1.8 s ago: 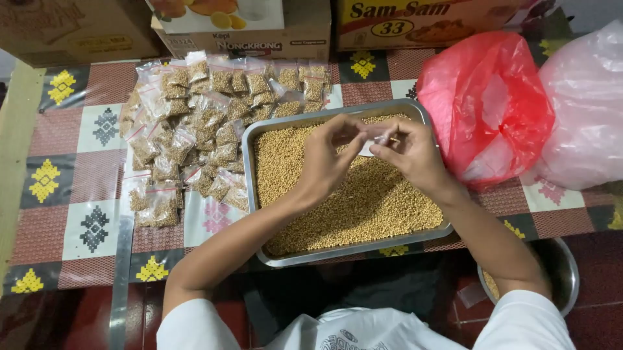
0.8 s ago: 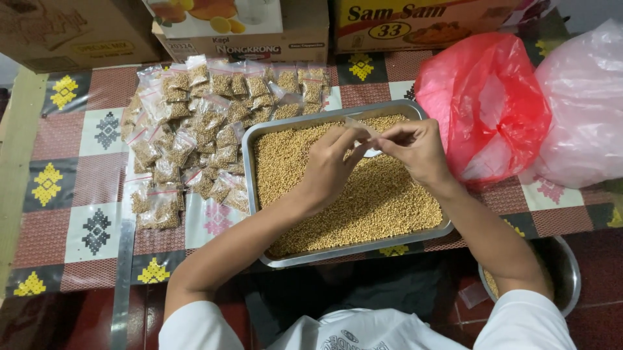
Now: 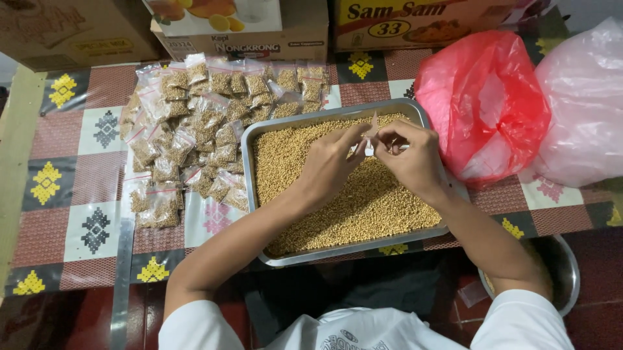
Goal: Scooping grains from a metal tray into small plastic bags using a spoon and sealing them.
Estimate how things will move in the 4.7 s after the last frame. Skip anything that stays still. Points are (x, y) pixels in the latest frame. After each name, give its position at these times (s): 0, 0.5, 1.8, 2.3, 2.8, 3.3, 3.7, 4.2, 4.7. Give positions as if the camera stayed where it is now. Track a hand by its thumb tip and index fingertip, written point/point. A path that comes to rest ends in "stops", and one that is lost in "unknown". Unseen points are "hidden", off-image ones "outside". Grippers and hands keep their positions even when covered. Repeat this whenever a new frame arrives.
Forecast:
white plastic spoon: (374, 149) (374, 149) (383, 130) (374, 138) (387, 131) (387, 117) (366, 123) (387, 115) (379, 133)
small clear zip bag: (373, 131) (367, 140) (339, 120) (341, 121) (340, 126) (344, 133) (345, 134) (334, 119) (339, 122)
left hand: (364, 142)/(370, 126) (367, 145)/(373, 126) (350, 125)/(348, 106) (351, 126)/(348, 105) (349, 131)/(349, 108) (353, 139)/(354, 111) (350, 138)/(351, 107) (348, 129)/(340, 99) (350, 131)/(344, 99)
right hand: (377, 141)/(375, 138) (379, 137)/(377, 132) (400, 129)/(398, 122) (385, 132)/(383, 132) (397, 128)/(394, 125) (401, 110)/(403, 108) (393, 108)/(394, 106) (405, 100)/(408, 105) (392, 127)/(393, 125)

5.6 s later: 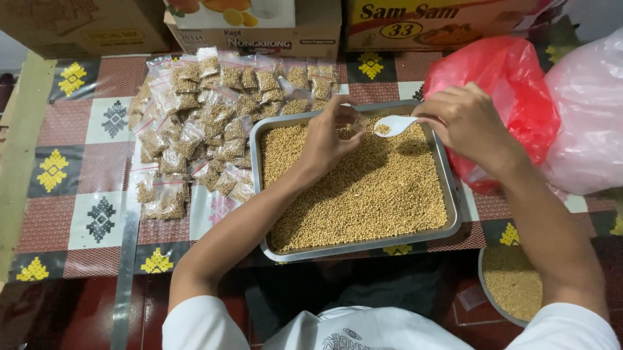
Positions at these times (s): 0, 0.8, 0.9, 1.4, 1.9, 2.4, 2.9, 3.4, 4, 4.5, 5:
white plastic spoon: (404, 122) (392, 153) stops
small clear zip bag: (351, 122) (364, 133) (365, 132) (368, 135) (372, 140) (375, 145) (376, 145) (374, 132) (317, 85) (251, 85) (187, 85)
small clear zip bag: hidden hidden hidden hidden hidden hidden hidden hidden hidden (497, 53) (379, 121)
left hand: (360, 132)/(360, 104) (368, 132)/(360, 116) (368, 131)/(360, 117) (367, 133)/(364, 116) (369, 133)/(368, 120) (370, 153)/(367, 141) (371, 155)/(368, 140) (367, 144)/(369, 131) (316, 93)/(305, 72) (184, 87)/(188, 82) (332, 130)/(329, 123)
right hand: (421, 116)/(416, 112) (371, 137)/(371, 121) (373, 133)/(371, 120) (372, 134)/(372, 129) (379, 134)/(382, 134) (384, 124)/(381, 133) (379, 125)/(383, 134) (498, 101)/(492, 100) (498, 80)/(495, 81) (495, 58)/(493, 58) (395, 130)/(398, 132)

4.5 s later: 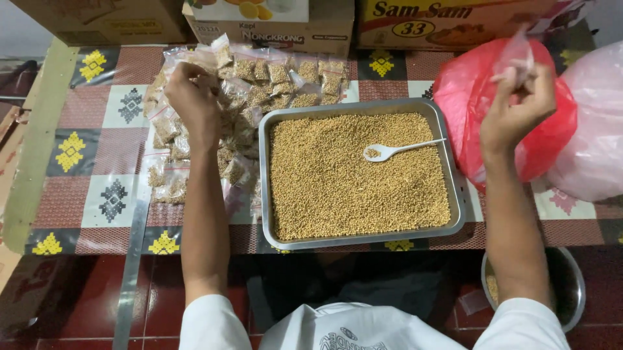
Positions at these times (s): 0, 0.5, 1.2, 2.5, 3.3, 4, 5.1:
small clear zip bag: (268, 78) (206, 76) stops
small clear zip bag: (516, 58) (392, 120) (363, 143) (378, 147) (382, 142) (380, 130) (379, 159)
left hand: (202, 77)/(206, 72) (344, 126)/(341, 120) (357, 128)/(370, 120) (378, 154)/(388, 129) (372, 151)/(377, 141) (370, 150)/(381, 137) (380, 170)/(391, 144)
right hand: (514, 63)/(511, 63) (407, 130)/(410, 132) (391, 143)/(380, 132) (379, 154)/(392, 155) (379, 153)/(379, 157) (389, 143)/(386, 142) (389, 153)/(388, 154)

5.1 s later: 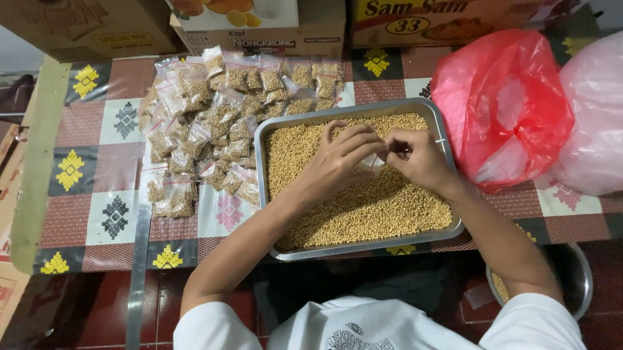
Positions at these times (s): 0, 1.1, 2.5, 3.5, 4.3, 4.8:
white plastic spoon: (380, 158) (393, 145) (367, 129) (385, 149) (383, 164) (383, 164)
small clear zip bag: (374, 160) (330, 126) (337, 138) (349, 134) (355, 145) (354, 141)
left hand: (375, 171)/(385, 145) (351, 137)/(345, 106) (357, 154)/(350, 122) (352, 142)/(355, 117) (354, 138)/(350, 118) (351, 137)/(347, 120)
right hand: (384, 153)/(383, 154) (408, 140)/(408, 134) (393, 102)/(386, 104) (407, 141)/(406, 139) (367, 140)/(363, 134) (361, 138)/(363, 135)

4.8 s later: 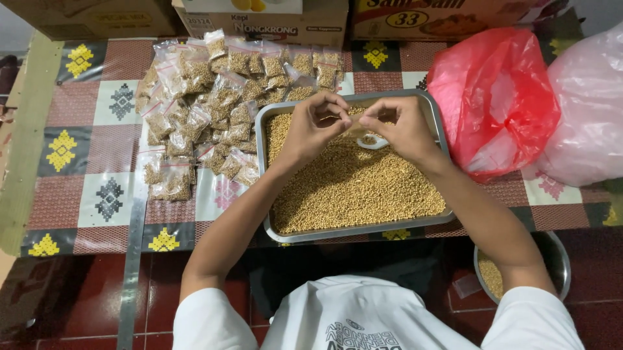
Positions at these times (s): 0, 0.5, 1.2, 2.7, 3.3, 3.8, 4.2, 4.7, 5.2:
small clear zip bag: (354, 126) (367, 127) (368, 137) (204, 44) hidden hidden hidden hidden hidden
small clear zip bag: hidden hidden hidden hidden hidden hidden (513, 68) (509, 55) (479, 62)
left hand: (352, 121)/(348, 104) (357, 150)/(357, 134) (357, 156)/(358, 143) (209, 55)/(206, 39) (221, 68)/(216, 62) (216, 65)/(213, 61) (213, 65)/(211, 59) stops
right hand: (361, 123)/(363, 120) (369, 111)/(376, 118) (372, 112)/(378, 120) (529, 71)/(518, 67) (500, 75)/(485, 78) (502, 72)/(502, 63) (525, 67)/(525, 45) (523, 60)/(523, 51) (497, 61)/(498, 58)

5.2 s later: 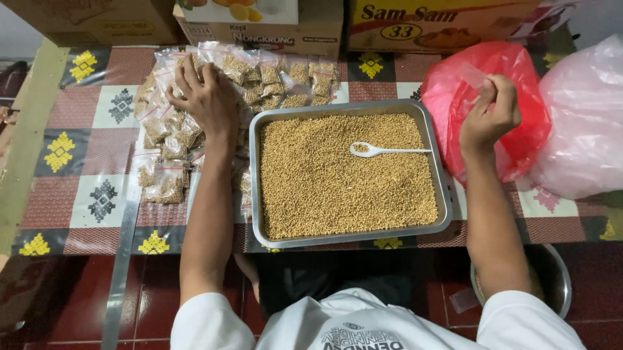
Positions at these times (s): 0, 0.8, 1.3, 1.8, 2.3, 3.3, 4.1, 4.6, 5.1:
white plastic spoon: (383, 151) (383, 151) (383, 151) (383, 151) (383, 151) (383, 151) (384, 155) (392, 138) (384, 145)
small clear zip bag: (474, 78) (390, 120) (374, 122) (378, 140) (370, 141) (368, 140) (351, 123) (348, 123) (352, 128)
left hand: (217, 72)/(217, 70) (292, 92)/(297, 91) (372, 140)/(376, 133) (374, 144)/(379, 136) (376, 138)/(385, 123) (372, 144)/(383, 127) (356, 134)/(363, 113) (356, 132)/(359, 110) (360, 137)/(360, 114)
right hand: (491, 77)/(492, 75) (400, 118)/(401, 115) (377, 131)/(372, 124) (375, 136)/(378, 134) (379, 134)/(376, 138) (367, 137)/(374, 137) (397, 154)/(394, 150) (410, 129)/(409, 130) (395, 136)/(393, 137)

